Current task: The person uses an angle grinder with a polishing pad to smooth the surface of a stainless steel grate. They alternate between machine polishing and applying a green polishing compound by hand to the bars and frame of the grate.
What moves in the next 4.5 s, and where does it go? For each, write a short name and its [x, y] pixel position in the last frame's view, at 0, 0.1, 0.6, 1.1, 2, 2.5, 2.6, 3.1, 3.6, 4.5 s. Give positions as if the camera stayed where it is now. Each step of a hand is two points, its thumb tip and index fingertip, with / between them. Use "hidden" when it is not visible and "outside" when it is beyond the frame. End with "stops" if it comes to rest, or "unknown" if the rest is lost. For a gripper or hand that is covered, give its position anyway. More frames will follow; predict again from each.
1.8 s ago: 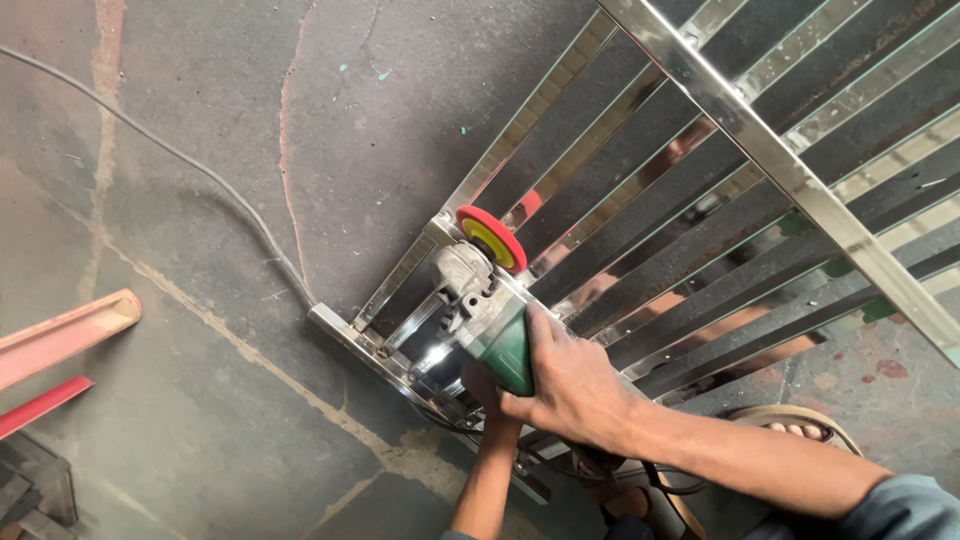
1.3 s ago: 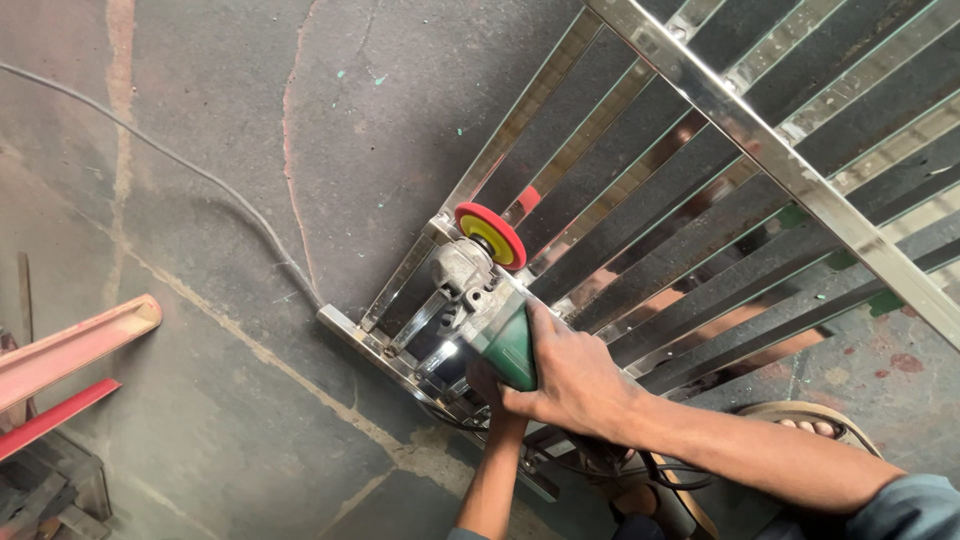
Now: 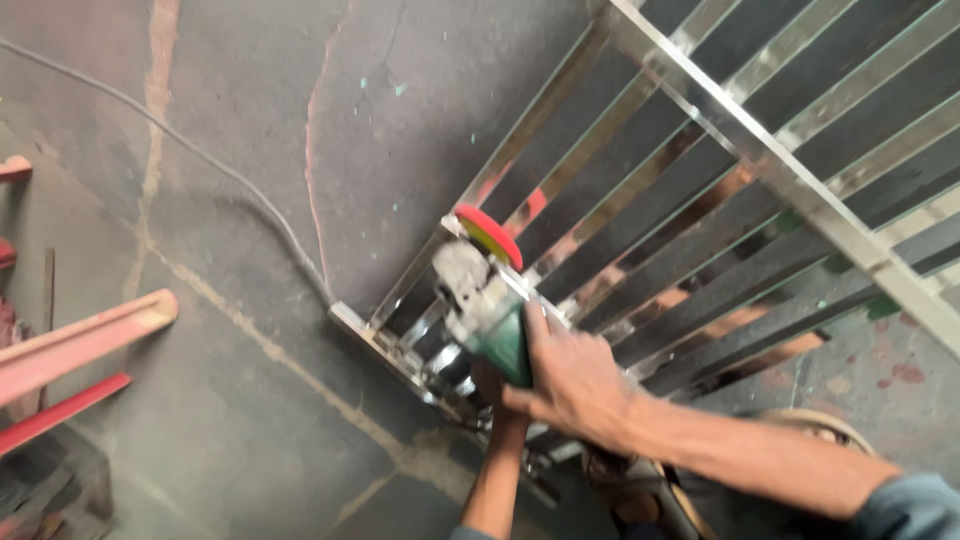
green angle grinder with red polishing pad: [497, 328] [493, 305] [473, 302] [476, 302] [458, 304] [463, 302] [464, 302] [468, 295] [440, 299] [459, 308]
left hand: [536, 344]/[512, 329] [548, 343]/[519, 327] [528, 342]/[507, 319] [536, 358]/[494, 335] [485, 351]/[517, 328] [519, 340]/[506, 325] [516, 340]/[505, 324] [524, 328]/[505, 312] [493, 329]/[482, 325] [493, 326]/[480, 319]
right hand: [507, 398]/[537, 302] [500, 373]/[528, 284] [488, 370]/[516, 285] [495, 362]/[522, 278] [485, 370]/[509, 283] [479, 370]/[509, 297] [478, 369]/[510, 293] [476, 366]/[507, 290] [455, 376]/[481, 277] [473, 387]/[497, 291]

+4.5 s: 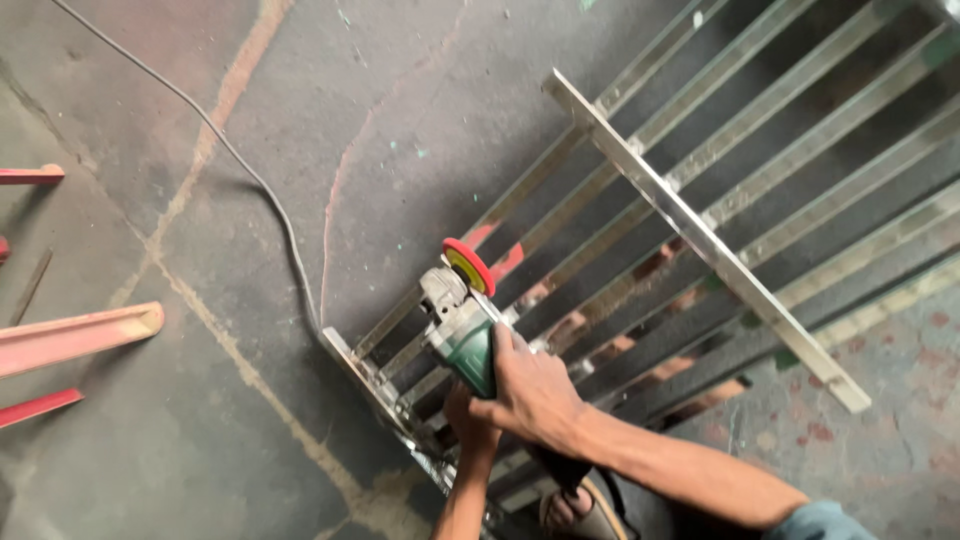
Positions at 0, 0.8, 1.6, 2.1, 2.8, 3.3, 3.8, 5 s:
green angle grinder with red polishing pad: [471, 349] [501, 355] [516, 357] [495, 374] [505, 369] [508, 370] [523, 381] [520, 376]
left hand: [499, 378]/[488, 371] [521, 382]/[506, 373] [533, 390]/[504, 372] [536, 422]/[524, 400] [542, 413]/[525, 388] [525, 399]/[514, 384] [515, 388]/[505, 377] [524, 391]/[516, 381]
right hand: [476, 408]/[504, 326] [507, 413]/[538, 341] [525, 407]/[555, 342] [518, 422]/[547, 356] [518, 413]/[550, 347] [526, 418]/[554, 354] [545, 431]/[571, 356] [545, 426]/[572, 361]

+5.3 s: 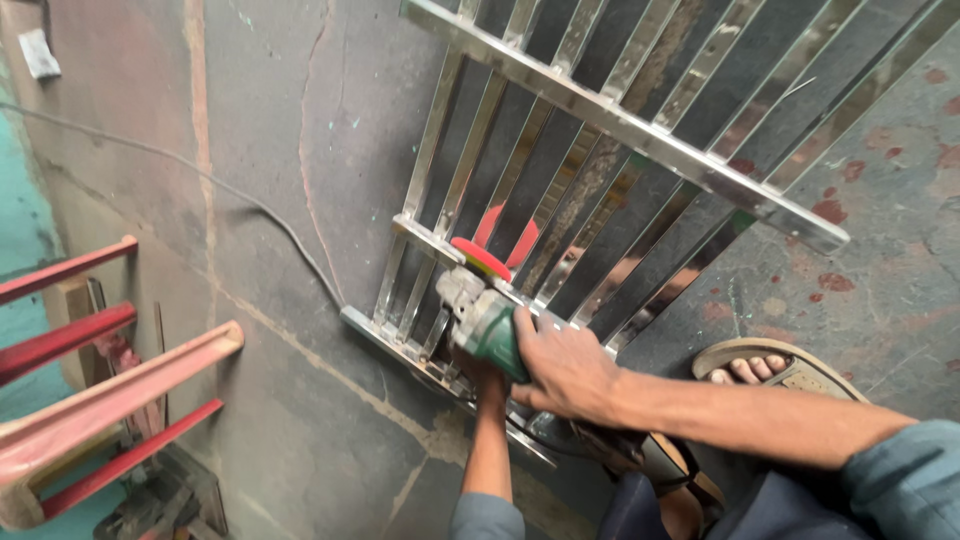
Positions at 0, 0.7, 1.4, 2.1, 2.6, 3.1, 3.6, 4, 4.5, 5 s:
green angle grinder with red polishing pad: [495, 333] [536, 319] [493, 307] [500, 272] [504, 291] [525, 319] [572, 310] [590, 306] [544, 318] [494, 356]
left hand: [486, 328]/[477, 323] [572, 384]/[597, 378] [605, 413]/[583, 351] [609, 378]/[595, 341] [586, 367]/[588, 343] [546, 368]/[602, 326] [603, 333]/[651, 291] [634, 322]/[685, 285] [585, 340]/[633, 299] [553, 368]/[591, 331]
right hand: [512, 396]/[526, 318] [559, 332]/[514, 324] [478, 352]/[492, 289] [493, 315]/[509, 250] [493, 342]/[510, 266] [512, 388]/[511, 317] [536, 386]/[542, 335] [541, 385]/[544, 324] [517, 388]/[516, 317] [498, 429]/[477, 348]

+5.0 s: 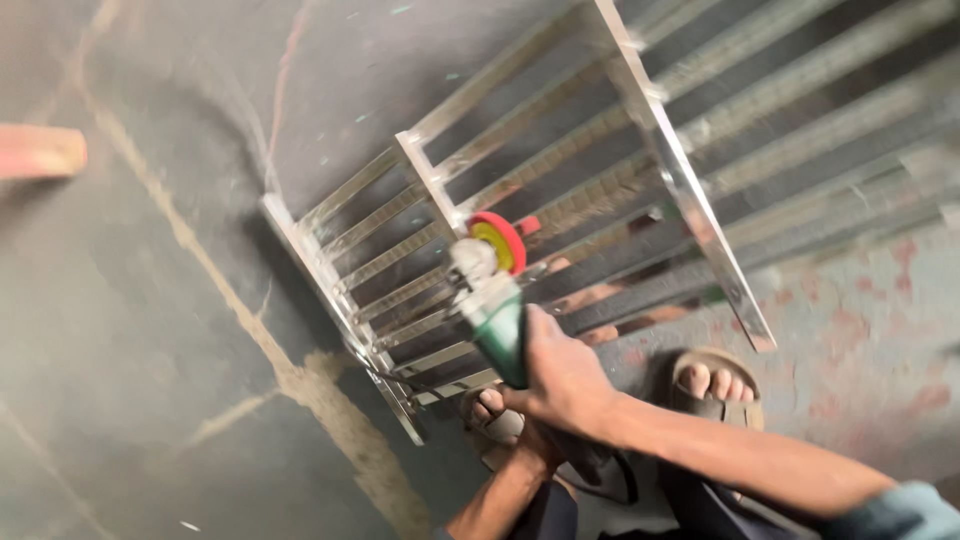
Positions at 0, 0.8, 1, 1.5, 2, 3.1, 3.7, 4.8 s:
green angle grinder with red polishing pad: [501, 327] [555, 320] [577, 313] [581, 274] [609, 261] [539, 316] [513, 285] [523, 313]
left hand: [529, 370]/[576, 356] [590, 415]/[614, 442] [600, 416]/[628, 435] [602, 377]/[549, 344] [626, 363]/[612, 332] [530, 371]/[586, 354] [502, 335]/[554, 311] [509, 371]/[531, 351]
right hand: [505, 394]/[531, 306] [571, 385]/[575, 284] [601, 387]/[581, 279] [561, 312]/[590, 262] [577, 291]/[589, 253] [532, 365]/[558, 294] [513, 342]/[549, 273] [521, 376]/[558, 311]

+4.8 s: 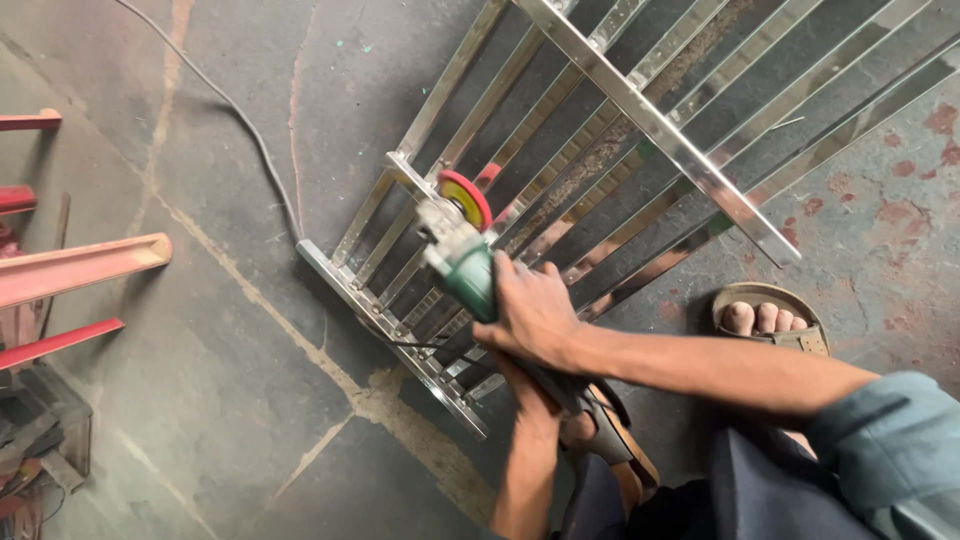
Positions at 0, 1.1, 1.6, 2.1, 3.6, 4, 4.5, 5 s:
green angle grinder with red polishing pad: [471, 274] [319, 392] [360, 366] [364, 352] [332, 345] stops
small green polishing compound piece: hidden hidden hidden outside [535, 156] [492, 171] [483, 184] [438, 182]
left hand: [495, 329]/[523, 301] [355, 397]/[306, 423] [394, 373]/[358, 394] [396, 370]/[365, 390] [411, 230]/[418, 239] [405, 234]/[411, 239] stops

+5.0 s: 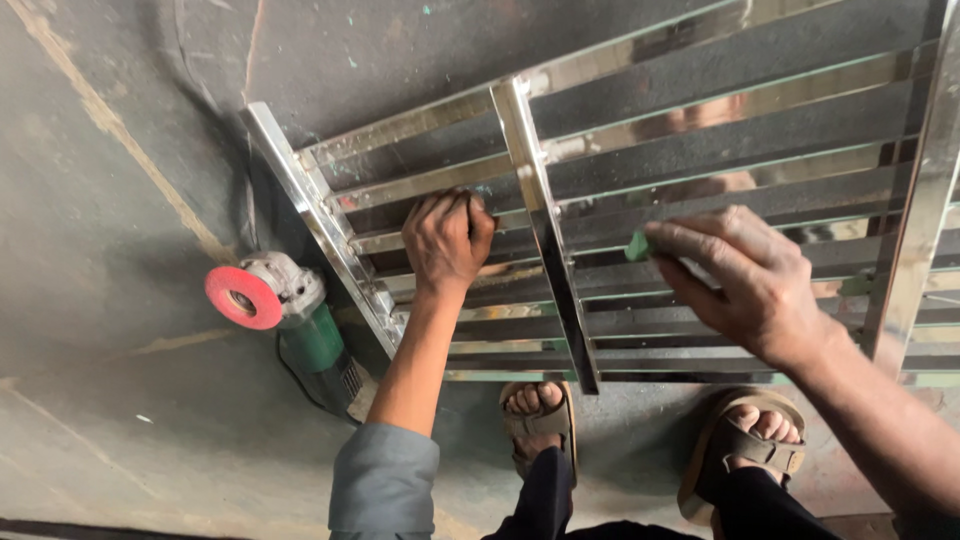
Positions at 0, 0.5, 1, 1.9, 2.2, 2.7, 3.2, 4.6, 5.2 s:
small green polishing compound piece: [638, 246] [607, 262] [581, 247] [558, 213] [550, 216] [557, 207] [560, 207] [559, 219] [557, 216]
right hand: [655, 267]/[652, 240] [633, 279]/[613, 257] [605, 260]/[592, 242] [579, 227]/[563, 201] [545, 220]/[522, 191] [586, 228]/[560, 208] [583, 218]/[569, 195] [584, 234]/[568, 217] [591, 227]/[567, 217]

